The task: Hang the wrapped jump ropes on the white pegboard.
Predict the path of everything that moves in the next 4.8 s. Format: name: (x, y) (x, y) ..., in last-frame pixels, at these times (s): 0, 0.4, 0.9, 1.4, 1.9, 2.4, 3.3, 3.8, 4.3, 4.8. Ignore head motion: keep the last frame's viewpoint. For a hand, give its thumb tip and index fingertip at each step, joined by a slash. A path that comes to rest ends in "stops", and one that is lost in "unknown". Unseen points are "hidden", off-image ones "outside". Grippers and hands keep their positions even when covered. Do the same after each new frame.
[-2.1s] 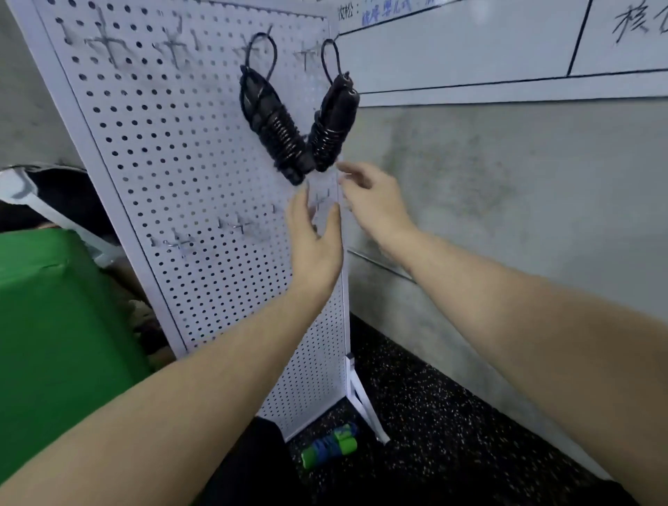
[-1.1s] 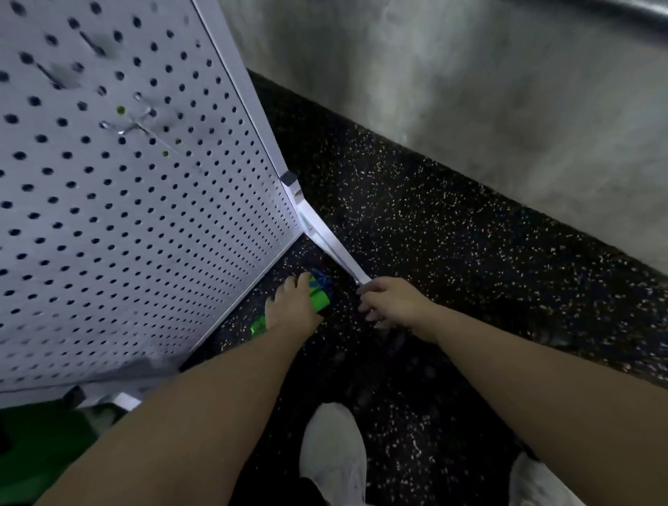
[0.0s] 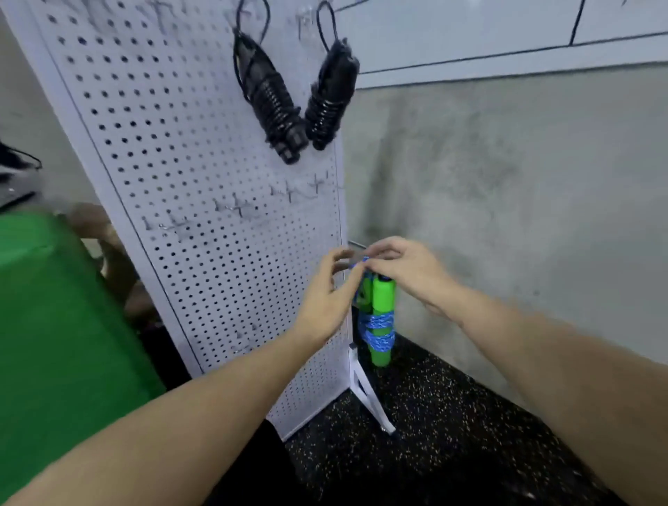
green-handled jump rope with blue cord: (378, 316) (298, 209) (236, 84) (207, 57) (190, 118) stops
black wrapped jump rope: hidden hidden hidden hidden hidden hidden (401, 401) (387, 372) (368, 335) (277, 254)
left hand: (364, 268)/(358, 259) (274, 108)/(277, 115) outside (174, 6)/outside (359, 296)/(355, 279) (394, 440)/(388, 434) (399, 414)/(393, 405) (385, 356)/(381, 361) (365, 311)/(366, 307) (268, 198)/(273, 188)
right hand: (368, 267)/(365, 259) (287, 115)/(279, 96) outside outside (365, 257)/(359, 251) (418, 416)/(411, 417) (409, 403)/(402, 392) (394, 370)/(393, 362) (374, 318)/(371, 319) (280, 207)/(279, 211)

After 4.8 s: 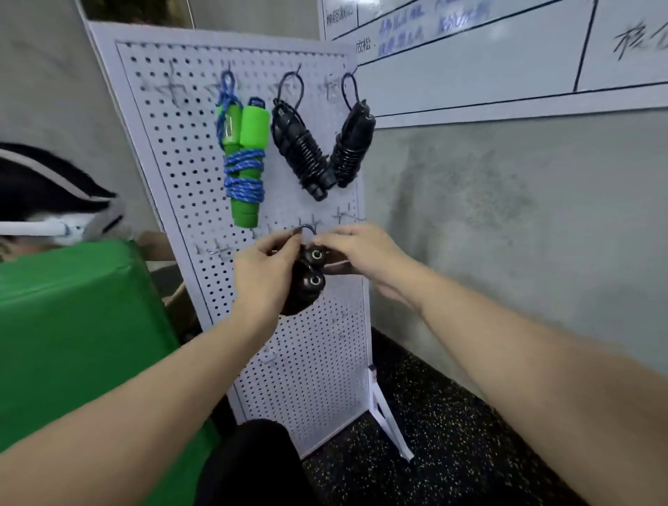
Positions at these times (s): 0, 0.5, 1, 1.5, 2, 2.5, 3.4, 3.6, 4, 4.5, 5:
black wrapped jump rope: (304, 280) (220, 187) (197, 157) (192, 132) (194, 136) (197, 140) (174, 180) stops
black wrapped jump rope: hidden hidden hidden hidden hidden hidden hidden hidden hidden outside (459, 409)
left hand: (298, 234)/(302, 227) (205, 132)/(208, 123) (177, 97)/(179, 90) (172, 82)/(173, 70) (167, 84)/(167, 70) (174, 91)/(176, 79) (378, 335)/(381, 324) (410, 379)/(410, 370) (457, 465)/(453, 455) (472, 481)/(472, 474) (446, 386)/(453, 402)
right hand: (307, 242)/(306, 245) (225, 130)/(224, 138) (204, 96)/(203, 98) (196, 74)/(192, 74) (179, 77)/(181, 84) (188, 84)/(192, 87) (376, 294)/(374, 299) (419, 350)/(418, 354) (482, 454)/(474, 452) outside/(491, 485) (473, 447)/(447, 431)

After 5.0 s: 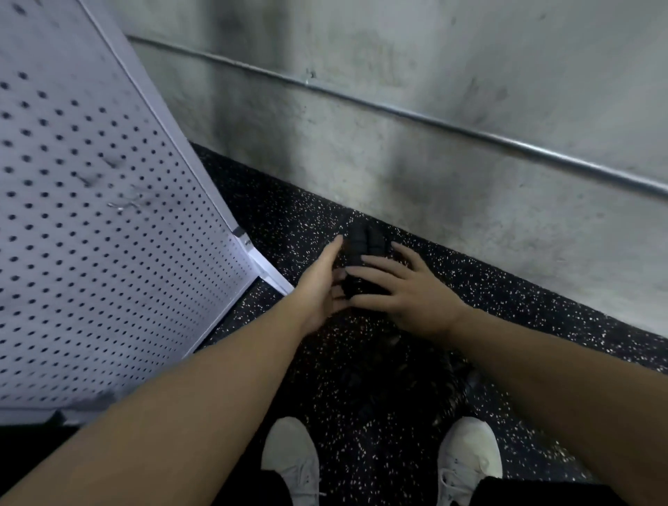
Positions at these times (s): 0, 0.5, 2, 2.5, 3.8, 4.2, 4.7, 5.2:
black wrapped jump rope: (365, 261) (205, 280) hidden hidden hidden hidden hidden hidden
black wrapped jump rope: hidden hidden hidden hidden (385, 346) (354, 280) (194, 250) outside
left hand: (344, 238)/(357, 253) (185, 231)/(189, 204) unknown
right hand: (386, 304)/(352, 298) (279, 214)/(266, 143) unknown

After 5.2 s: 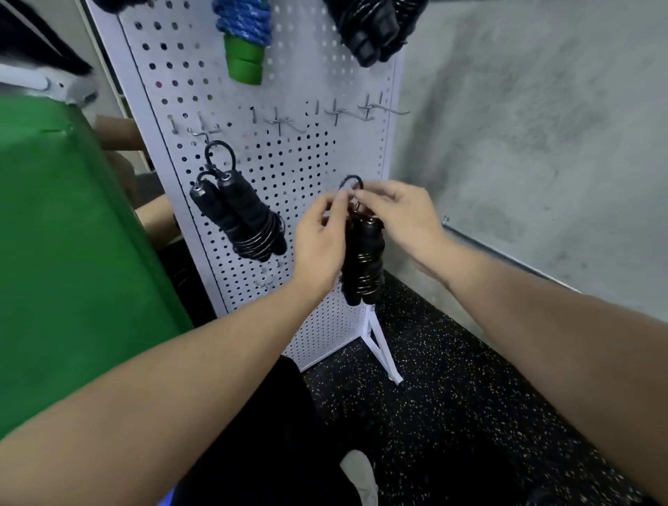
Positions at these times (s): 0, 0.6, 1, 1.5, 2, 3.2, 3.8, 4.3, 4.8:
black wrapped jump rope: (362, 259) (336, 217) (324, 216) (299, 228) stops
black wrapped jump rope: hidden hidden hidden hidden hidden (499, 446) (478, 367) (435, 321) (397, 252)
left hand: (340, 194)/(353, 201) (293, 135)/(311, 154) (293, 165)/(285, 157) (379, 281)/(355, 231) (446, 356)/(443, 330) (471, 412)/(466, 405) (466, 327)/(469, 323) (449, 275)/(445, 275) (410, 195)/(410, 192)
right hand: (354, 192)/(351, 188) (322, 134)/(312, 126) (316, 150)/(308, 147) (411, 264)/(399, 260) (456, 345)/(447, 343) (494, 444)/(519, 405) (470, 365)/(488, 313) (441, 284)/(435, 272) (409, 205)/(392, 197)

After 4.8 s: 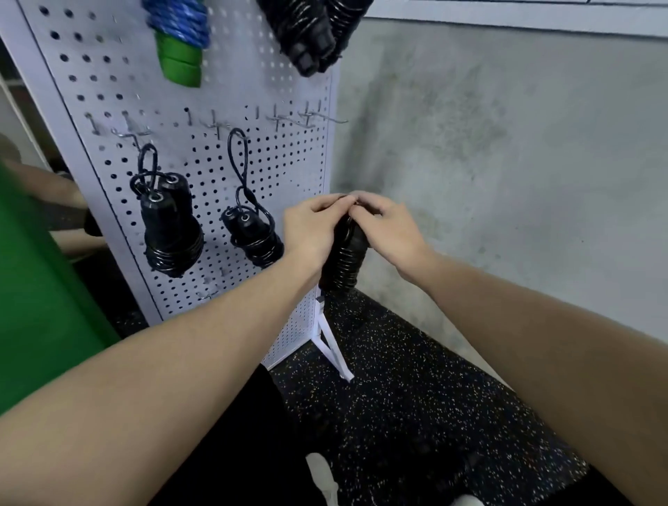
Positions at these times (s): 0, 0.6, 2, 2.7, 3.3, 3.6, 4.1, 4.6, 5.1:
black wrapped jump rope: (343, 254) (328, 192) (304, 186) stops
black wrapped jump rope: hidden hidden hidden hidden (428, 437) (433, 390) (418, 308) (389, 260) (385, 200)
left hand: (353, 199)/(353, 196) (317, 139)/(318, 137) (364, 245)/(366, 213) (433, 405)/(428, 394) (434, 441)/(428, 411) (439, 408)/(438, 365) (408, 337)/(426, 278) (371, 211)/(375, 217) (353, 134)/(359, 145)
right hand: (352, 208)/(336, 201) (323, 132)/(316, 134) (368, 222)/(358, 214) (440, 398)/(439, 397) (443, 411)/(441, 409) (450, 368)/(440, 374) (421, 283)/(414, 293) (375, 201)/(371, 205) (366, 141)/(359, 139)

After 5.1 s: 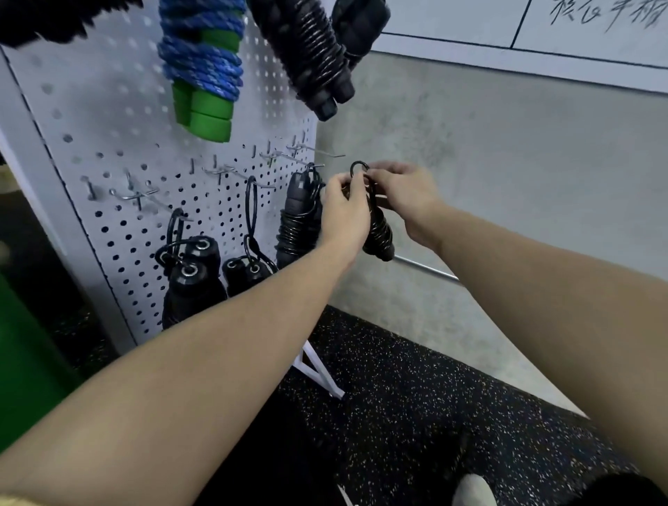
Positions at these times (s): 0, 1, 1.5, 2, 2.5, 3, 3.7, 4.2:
black wrapped jump rope: (376, 224) (331, 203) stops
black wrapped jump rope: (447, 459) (447, 459) (447, 459) (447, 459) (452, 446) (421, 421) (332, 402) (283, 426)
left hand: (359, 170)/(361, 179) (365, 228)/(333, 198) (413, 357)/(413, 352) (442, 410)/(439, 406) (442, 440)/(433, 433) (414, 385)/(410, 377) (330, 360)/(331, 361) (265, 390)/(267, 389)
right hand: (369, 175)/(365, 174) (375, 212)/(371, 193) (431, 342)/(423, 335) (459, 413)/(457, 410) (442, 443)/(463, 448) (418, 439)/(418, 404) (330, 382)/(320, 365) (283, 395)/(285, 390)

